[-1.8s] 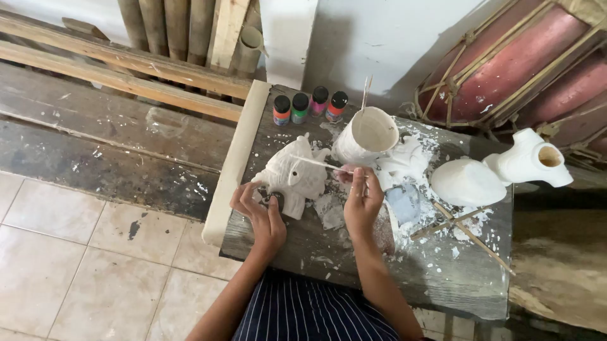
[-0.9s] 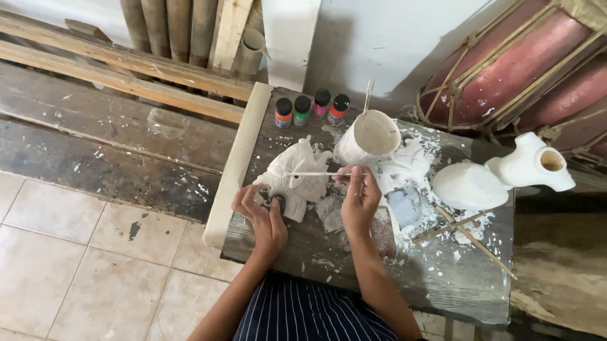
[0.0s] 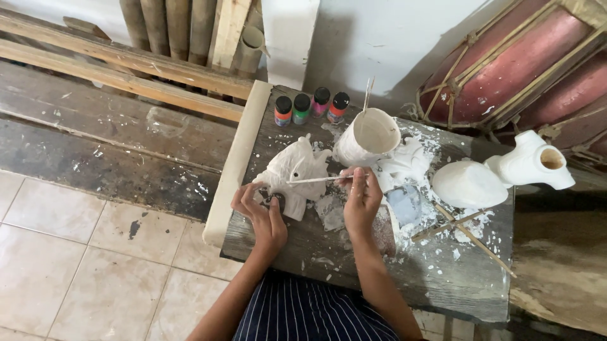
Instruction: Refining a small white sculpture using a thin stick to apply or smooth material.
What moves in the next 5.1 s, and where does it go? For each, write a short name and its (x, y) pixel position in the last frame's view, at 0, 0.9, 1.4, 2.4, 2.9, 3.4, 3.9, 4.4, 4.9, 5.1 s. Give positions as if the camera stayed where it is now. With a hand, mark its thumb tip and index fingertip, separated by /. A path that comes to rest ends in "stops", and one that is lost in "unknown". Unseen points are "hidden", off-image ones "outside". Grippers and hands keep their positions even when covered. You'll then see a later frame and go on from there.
right hand: (361, 171)/(346, 176) (368, 171)/(352, 176) (354, 181)/(339, 185) (358, 168)/(343, 173) (356, 169)/(341, 175) (355, 167)/(340, 174) (358, 162)/(341, 170) (355, 162)/(339, 168) (352, 162)/(336, 172) (351, 162)/(335, 171)

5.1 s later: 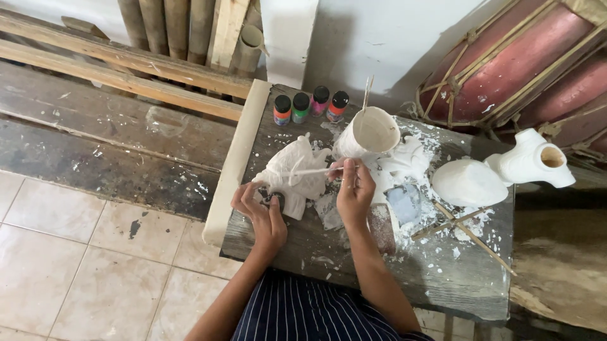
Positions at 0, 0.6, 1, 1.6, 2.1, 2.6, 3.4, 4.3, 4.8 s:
thin white-coated stick: (318, 171) (306, 167) (301, 174) (294, 176) (310, 181) (320, 177) (320, 169) (334, 171) (335, 167)
right hand: (351, 160)/(335, 169) (335, 164)/(322, 169) (325, 171)/(313, 175) (317, 175)/(305, 178) (343, 185)/(327, 188) (353, 171)/(336, 178) (356, 166)/(338, 169) (370, 168)/(353, 172) (370, 171)/(351, 172)

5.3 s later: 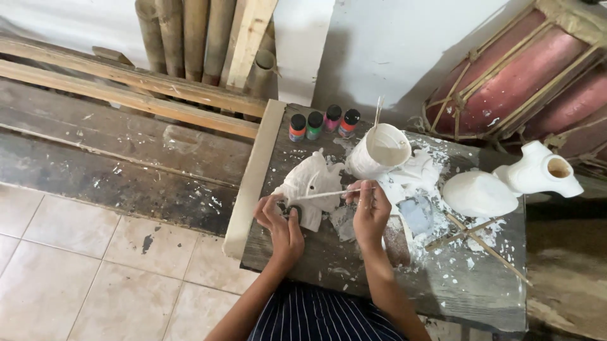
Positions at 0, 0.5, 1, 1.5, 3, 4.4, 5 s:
thin white-coated stick: (333, 193) (332, 197) (348, 189) (351, 182) (348, 183) (339, 191) (352, 183)
right hand: (368, 182)/(351, 190) (367, 186)/(351, 193) (380, 185)/(361, 190) (382, 187)/(367, 184) (377, 188)/(360, 187) (375, 187)/(357, 191) (383, 186)/(365, 186)

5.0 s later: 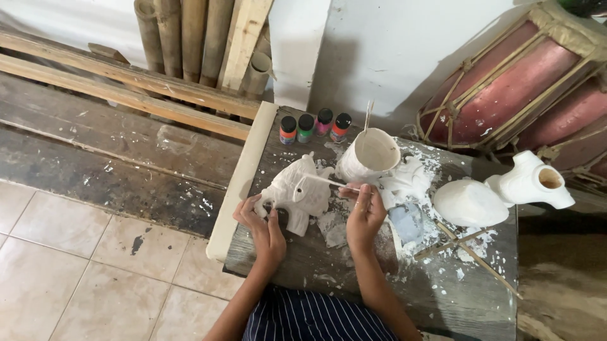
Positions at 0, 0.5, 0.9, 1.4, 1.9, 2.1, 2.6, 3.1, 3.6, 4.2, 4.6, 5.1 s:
thin white-coated stick: (338, 184) (342, 181) (345, 183) (335, 193) (331, 197) (334, 183) (331, 188) (328, 186) (340, 185) (334, 204) (374, 188) (373, 188)
left hand: (272, 210)/(261, 199) (270, 209)/(261, 200) (271, 210)/(261, 199) (272, 209)/(262, 199) (273, 209)/(261, 198) (272, 208)/(261, 198) (273, 209)/(261, 198) (271, 209)/(261, 199) (272, 209)/(261, 199) (269, 209)/(255, 199) (269, 205)/(261, 193) (274, 213)/(272, 211)
right hand: (369, 188)/(352, 188) (374, 187)/(357, 185) (376, 189)/(359, 187) (371, 192)/(352, 193) (365, 195)/(347, 197) (365, 191)/(349, 190) (362, 192)/(344, 193) (361, 193)/(343, 191) (371, 193)/(352, 189) (376, 195)/(355, 200) (401, 189)/(392, 192) (398, 186)/(389, 188)

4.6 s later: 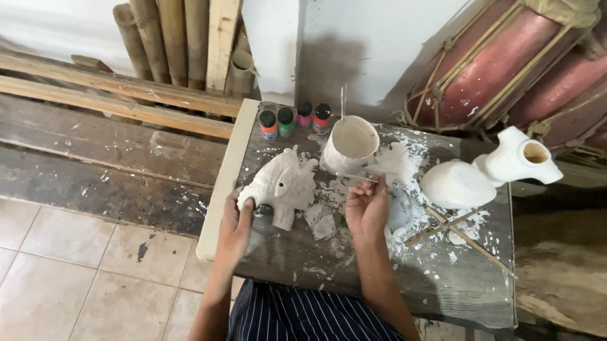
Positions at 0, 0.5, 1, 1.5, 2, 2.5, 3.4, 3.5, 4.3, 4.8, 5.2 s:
white carved sculpture: (281, 188) (281, 189) (289, 195) (294, 199) (297, 195) stops
thin white-coated stick: (356, 177) (355, 177) (346, 182) (335, 187) (334, 198) (326, 206) (326, 207) (329, 211) (331, 212) (329, 209) (336, 219)
left hand: (248, 202)/(241, 192) (255, 210)/(253, 208) (276, 215)/(266, 207) (285, 215)/(277, 202) (288, 217)/(281, 203) stops
right hand: (383, 176)/(373, 180) (380, 174)/(370, 176) (379, 175)/(367, 181) (371, 176)/(358, 183) (376, 206)/(363, 205) (365, 226)/(352, 218) (361, 228)/(350, 217) (362, 230)/(350, 219) (362, 233)/(351, 222) (360, 232)/(350, 221) (369, 240)/(357, 230)

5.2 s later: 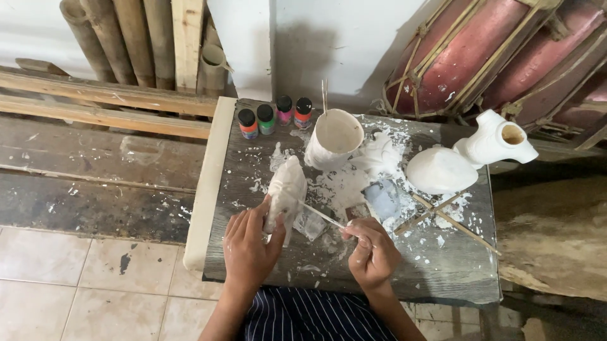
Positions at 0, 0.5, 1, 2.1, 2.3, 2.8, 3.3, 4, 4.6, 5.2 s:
white carved sculpture: (286, 194) (287, 194) (286, 194) (281, 195) (281, 195) (279, 195) (278, 194) (277, 194) (271, 194) (265, 195)
thin white-coated stick: (328, 219) (326, 216) (323, 214) (311, 205) (314, 210) (319, 201) (319, 209) (318, 214) (313, 206) (298, 201)
left hand: (280, 216)/(270, 205) (280, 216)/(271, 204) (276, 215)/(268, 201) (269, 214)/(261, 201) (267, 215)/(259, 199) (263, 213)/(256, 201) (263, 215)/(256, 201) (259, 214)/(251, 198) (248, 214)/(241, 200) (236, 218)/(231, 205)
right hand: (363, 238)/(349, 228) (357, 236)/(345, 224) (353, 232)/(342, 222) (345, 223)/(334, 214) (345, 224)/(335, 217) (359, 206)/(342, 204) (353, 218)/(340, 213) (352, 227)/(339, 219) (350, 216)/(337, 209) (330, 208)/(319, 204)

